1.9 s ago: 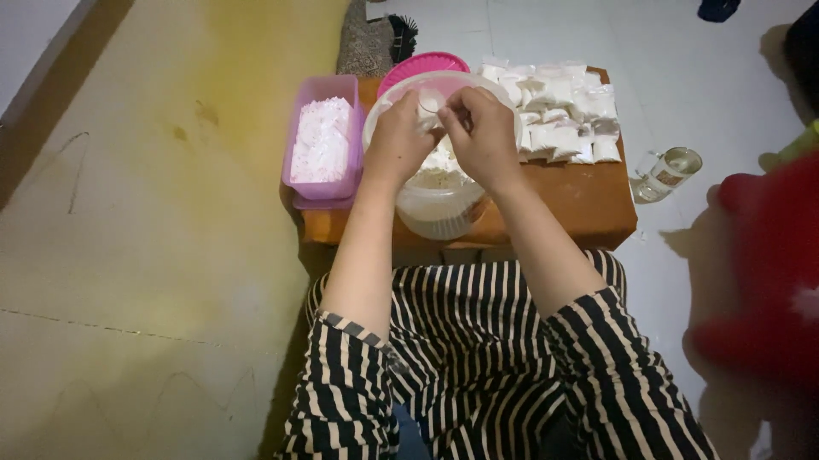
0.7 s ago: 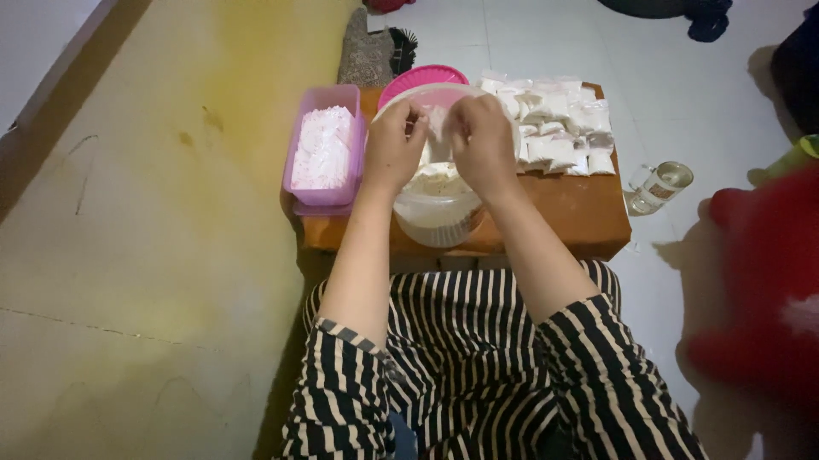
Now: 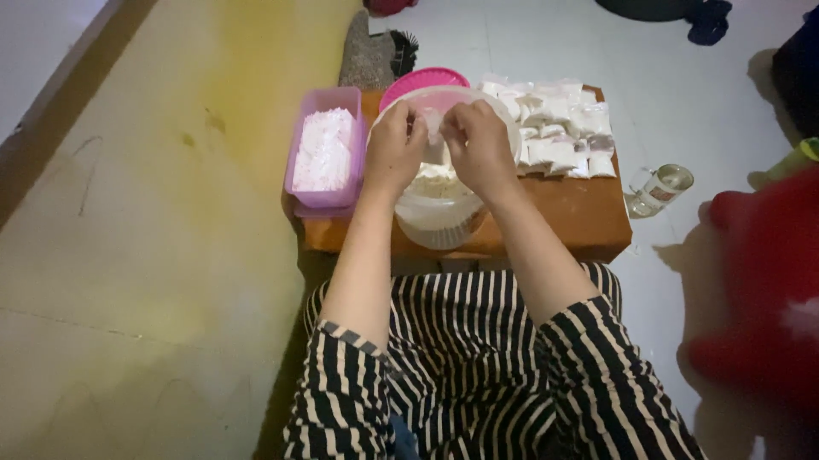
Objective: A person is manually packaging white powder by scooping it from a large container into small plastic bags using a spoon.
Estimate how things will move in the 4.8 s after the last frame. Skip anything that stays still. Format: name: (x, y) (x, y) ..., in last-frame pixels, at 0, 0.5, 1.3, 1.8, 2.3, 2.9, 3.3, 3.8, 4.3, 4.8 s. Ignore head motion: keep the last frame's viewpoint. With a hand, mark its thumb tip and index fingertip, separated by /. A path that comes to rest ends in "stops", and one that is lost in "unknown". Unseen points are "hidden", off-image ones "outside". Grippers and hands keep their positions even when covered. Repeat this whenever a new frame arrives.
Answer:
left hand: (421, 122)/(419, 124) (417, 119)/(420, 118) (420, 120)/(422, 118) (420, 121)/(422, 119) (423, 122)/(426, 123) (428, 123)/(429, 123) (429, 129)/(431, 125) (431, 133)/(430, 116) stops
right hand: (445, 130)/(448, 128) (452, 128)/(455, 111) (446, 137)/(451, 111) stops

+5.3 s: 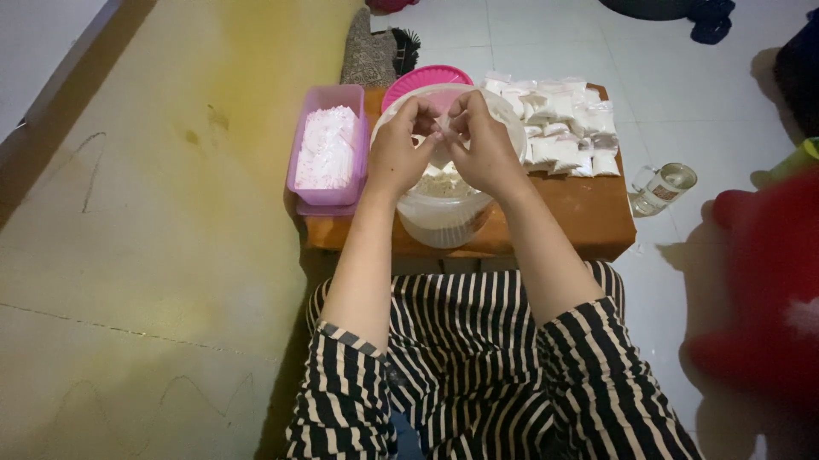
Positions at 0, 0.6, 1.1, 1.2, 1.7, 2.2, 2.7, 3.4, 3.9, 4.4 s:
left hand: (437, 139)/(436, 118) (436, 139)/(427, 124) (429, 129)/(417, 121) (428, 129)/(415, 122) (421, 125)/(413, 125) (423, 126)/(416, 121) (430, 129)/(420, 120) stops

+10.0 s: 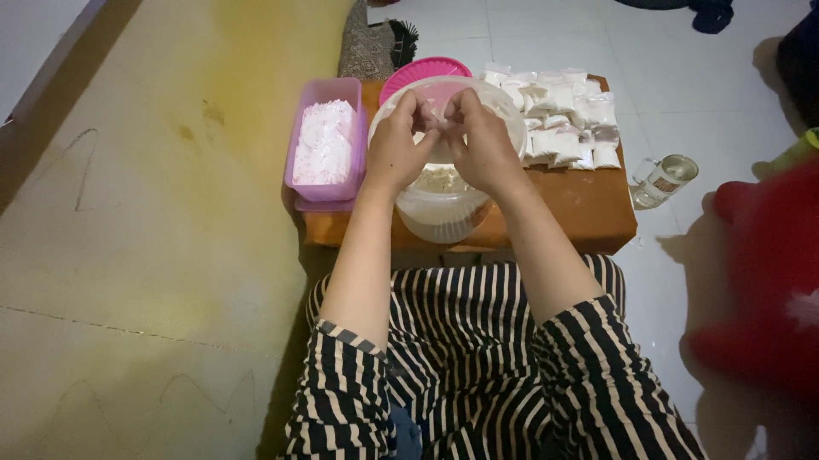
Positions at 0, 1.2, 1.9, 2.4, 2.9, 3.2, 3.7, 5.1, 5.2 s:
small plastic bag of white powder: (440, 137) (443, 134) (444, 125) (443, 123) (442, 123) (437, 120) (437, 118) (444, 121) (443, 121)
left hand: (437, 133)/(429, 120) (426, 121)/(419, 113) (420, 117)/(416, 103) (456, 148)/(431, 81) (452, 146)/(432, 81) (448, 135)/(427, 79) (454, 137)/(429, 82) stops
right hand: (452, 134)/(450, 117) (463, 123)/(466, 110) (468, 119)/(471, 107) (465, 117)/(472, 107) (467, 117)/(473, 105) (459, 117)/(469, 95) (458, 120)/(467, 88) (466, 118)/(469, 92) (466, 121)/(468, 93)

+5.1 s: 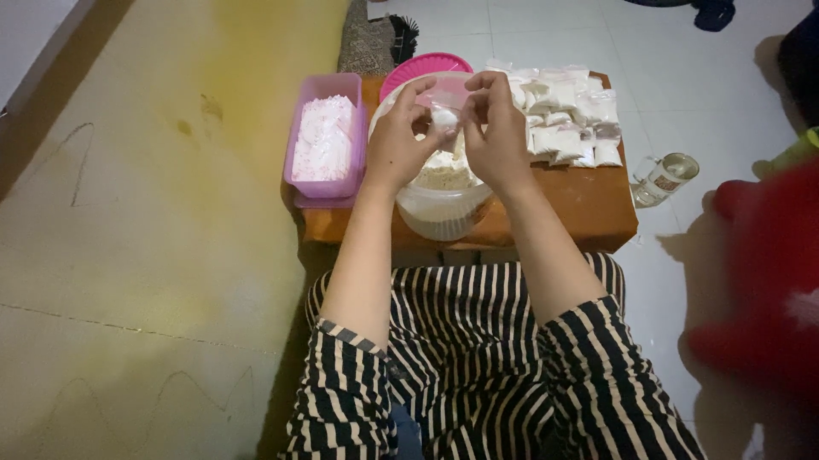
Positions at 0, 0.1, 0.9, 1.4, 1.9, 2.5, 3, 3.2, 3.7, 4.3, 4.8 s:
small plastic bag of white powder: (444, 116) (443, 116) (440, 121) (442, 123) (442, 126) (440, 118) (441, 117) (439, 114) (432, 97) stops
left hand: (449, 134)/(433, 81) (450, 137)/(433, 80) (442, 135)/(436, 85) (439, 137)/(441, 89) (437, 137)/(441, 91) (449, 139)/(448, 94) (452, 148)/(450, 97) (451, 148)/(446, 93) (439, 111)/(410, 72) (431, 107)/(407, 67) (435, 107)/(405, 66)
right hand: (467, 114)/(470, 87) (466, 116)/(468, 88) (458, 121)/(463, 79) (460, 124)/(463, 84) (459, 124)/(461, 85) (457, 128)/(455, 86) (455, 118)/(451, 90) (456, 125)/(453, 83) (434, 127)/(460, 71) stops

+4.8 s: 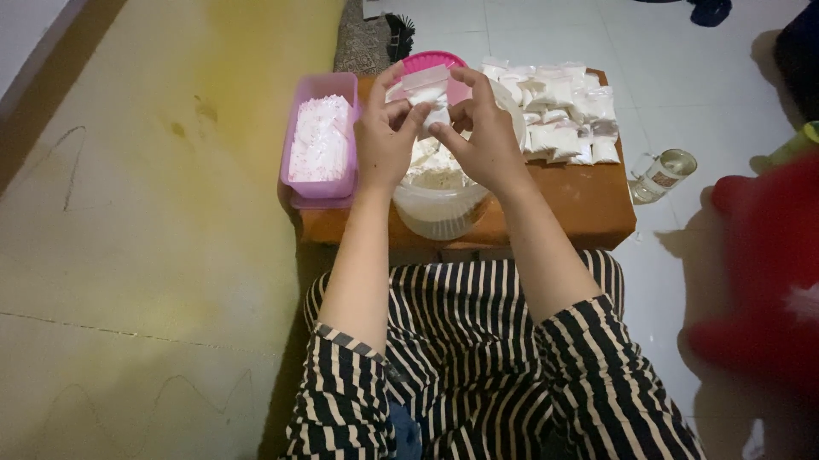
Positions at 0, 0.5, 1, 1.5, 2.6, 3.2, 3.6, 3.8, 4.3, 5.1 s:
small plastic bag of white powder: (429, 97) (428, 97) (429, 99) (432, 100) (427, 106) (591, 172) (589, 168) (589, 164) (587, 157) (582, 159)
left hand: (432, 105)/(401, 63) (428, 106)/(400, 64) (436, 105)/(403, 65) (420, 103)/(401, 62) (391, 114)/(358, 69) (371, 153)/(350, 109) (366, 160)/(340, 116) (362, 158)/(337, 115) (369, 135)/(354, 96) (377, 116)/(369, 92)
right hand: (437, 127)/(454, 71) (436, 127)/(455, 73) (440, 120)/(453, 75) (439, 118)/(456, 73) (431, 115)/(453, 58) (601, 180)/(626, 145) (607, 172)/(627, 141) (603, 169)/(627, 143) (573, 177)/(595, 160) (500, 117)/(510, 99)

